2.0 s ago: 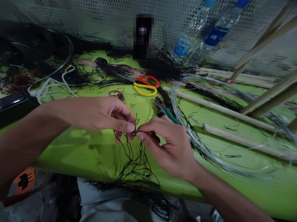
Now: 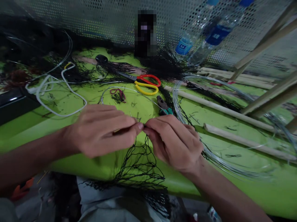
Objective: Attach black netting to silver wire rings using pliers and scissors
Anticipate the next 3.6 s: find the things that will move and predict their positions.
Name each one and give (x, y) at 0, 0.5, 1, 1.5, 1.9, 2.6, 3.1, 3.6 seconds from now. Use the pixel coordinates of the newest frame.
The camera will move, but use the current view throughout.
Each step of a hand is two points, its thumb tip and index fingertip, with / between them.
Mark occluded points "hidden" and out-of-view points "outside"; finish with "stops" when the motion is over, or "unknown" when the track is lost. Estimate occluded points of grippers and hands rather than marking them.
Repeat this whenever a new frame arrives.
left hand: (132, 127)/(130, 137) (139, 128)/(138, 130) (140, 131)/(136, 135) (136, 137)/(140, 135) (132, 130)/(143, 129) (141, 126)/(139, 131) (141, 126)/(137, 131) (138, 131)/(139, 129)
right hand: (145, 125)/(143, 126) (143, 129)/(142, 129) (142, 131)/(140, 129) (142, 126)/(146, 133) (148, 131)/(147, 136) (144, 130)/(142, 133) (144, 130)/(143, 134) (185, 107)/(178, 109)

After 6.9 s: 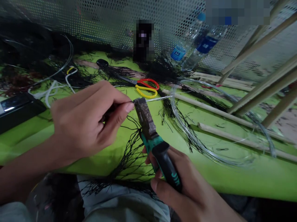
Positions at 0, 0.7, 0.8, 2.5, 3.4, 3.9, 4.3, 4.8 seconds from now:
green and black pliers: (155, 142) (157, 143) (158, 143) (180, 103) (204, 114) (194, 110) (188, 107) (187, 123)
black netting piece: (130, 166) (133, 167) (134, 167) (139, 159) (138, 174) (151, 197) (149, 206) (142, 208)
silver wire ring: (138, 102) (138, 104) (138, 103) (135, 103) (131, 90) (156, 98) (186, 178) (193, 204)
left hand: (126, 102)/(127, 109) (128, 107)/(130, 110) (128, 106)/(130, 110) (123, 102)/(115, 119) (126, 90)/(129, 93) (153, 67)/(149, 83) (175, 113)/(163, 125) (175, 134)/(161, 142)
right hand: (153, 180)/(145, 161) (162, 180)/(157, 156) (164, 177)/(157, 156) (188, 98)/(196, 83) (190, 131)/(187, 126) unknown

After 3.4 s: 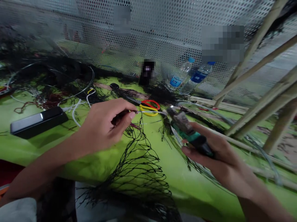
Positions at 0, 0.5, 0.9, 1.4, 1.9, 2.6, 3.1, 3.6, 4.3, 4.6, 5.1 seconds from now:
green and black pliers: (189, 133) (184, 129) (180, 127) (180, 140) (182, 142) (180, 146) (177, 144) (179, 142) (172, 135) (166, 132) (172, 134)
black netting piece: (138, 173) (146, 181) (145, 189) (140, 194) (142, 195) (138, 196) (142, 192) (141, 190) (141, 182) (139, 180) (141, 186)
silver wire ring: (137, 113) (152, 120) (169, 173) (174, 192) (176, 199) (168, 204) (179, 195) (178, 189) (175, 178) (172, 174) (176, 184)
left hand: (134, 113)/(135, 114) (150, 105)/(148, 111) (162, 130)/(157, 137) (163, 144)/(155, 151) (165, 152)/(157, 159) (167, 165)/(157, 172) (166, 149)/(163, 155) (162, 146)/(155, 156) (156, 135)/(152, 144) (155, 132)/(151, 142) (158, 138)/(151, 150)

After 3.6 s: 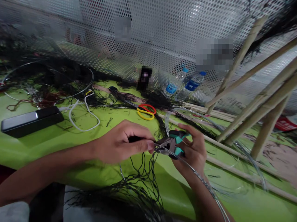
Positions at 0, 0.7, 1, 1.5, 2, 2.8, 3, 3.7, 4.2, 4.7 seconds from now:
green and black pliers: (173, 145) (167, 138) (161, 134) (167, 137) (173, 141) (177, 146) (176, 147) (168, 143) (171, 147) (166, 144)
black netting piece: (135, 189) (135, 181) (134, 179) (135, 185) (138, 185) (140, 190) (138, 190) (138, 184) (140, 188) (139, 189)
silver wire ring: (171, 188) (168, 177) (165, 173) (169, 182) (173, 183) (170, 189) (167, 190) (176, 177) (176, 183) (178, 183)
left hand: (157, 146)/(150, 156) (152, 136)/(147, 145) (151, 133)/(147, 142) (154, 139)/(146, 150) (157, 143)/(150, 156) (159, 150)/(159, 158) (158, 148)/(161, 155) (154, 139)/(157, 143) (153, 144)/(160, 148) (153, 140)/(155, 144)
right hand: (170, 143)/(167, 146) (158, 143)/(156, 143) (156, 147)/(147, 142) (161, 139)/(162, 143) (166, 138)/(170, 129) (172, 140)/(174, 145) (170, 142)/(174, 151) (162, 143)/(159, 142) (163, 142)/(165, 149) (159, 145)/(158, 144)

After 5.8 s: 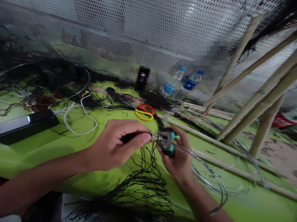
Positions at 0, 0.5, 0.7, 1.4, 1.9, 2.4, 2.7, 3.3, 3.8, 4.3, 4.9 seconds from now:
green and black pliers: (167, 141) (165, 147) (163, 148) (164, 155) (159, 143) (176, 133) (187, 133) (212, 148) (244, 143) (254, 132) (188, 145)
black netting piece: (142, 185) (143, 192) (143, 195) (139, 207) (144, 196) (144, 181) (144, 181) (144, 183) (145, 180) (141, 181) (127, 187)
silver wire ring: (176, 174) (176, 171) (175, 173) (182, 188) (168, 166) (163, 152) (161, 153) (160, 154) (160, 149) (143, 112) (134, 143)
left hand: (151, 134)/(152, 142) (150, 140)/(155, 140) (150, 141)/(155, 139) (149, 152)/(155, 149) (155, 138)/(150, 137) (143, 124)/(148, 125) (142, 125)/(145, 127) (136, 115)/(146, 116) (136, 126)/(138, 118) (140, 95)/(143, 92) (137, 160)/(128, 169)
right hand: (159, 144)/(159, 142) (158, 148)/(156, 147) (156, 150)/(154, 146) (160, 159)/(158, 144) (154, 147)/(155, 132) (167, 135)/(160, 135) (180, 134)/(169, 132) (200, 156)/(180, 150) (228, 135)/(216, 127) (225, 131)/(213, 127) (180, 147)/(172, 135)

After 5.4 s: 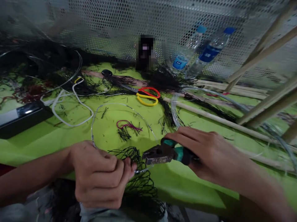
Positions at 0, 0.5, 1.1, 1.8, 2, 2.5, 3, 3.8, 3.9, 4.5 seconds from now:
green and black pliers: (172, 152) (187, 173) (135, 182) (158, 142) (163, 133) (165, 128) (162, 129) (163, 128) (165, 130) (184, 125)
black netting piece: (138, 185) (127, 192) (102, 209) (107, 170) (110, 169) (127, 147) (128, 142) (75, 164) (68, 167) (38, 168)
silver wire ring: (124, 138) (128, 137) (138, 134) (162, 122) (164, 110) (179, 94) (179, 86) (169, 83) (164, 85) (162, 72)
right hand: (185, 152)/(164, 139) (201, 205)/(166, 187) (125, 211)/(129, 192) unknown

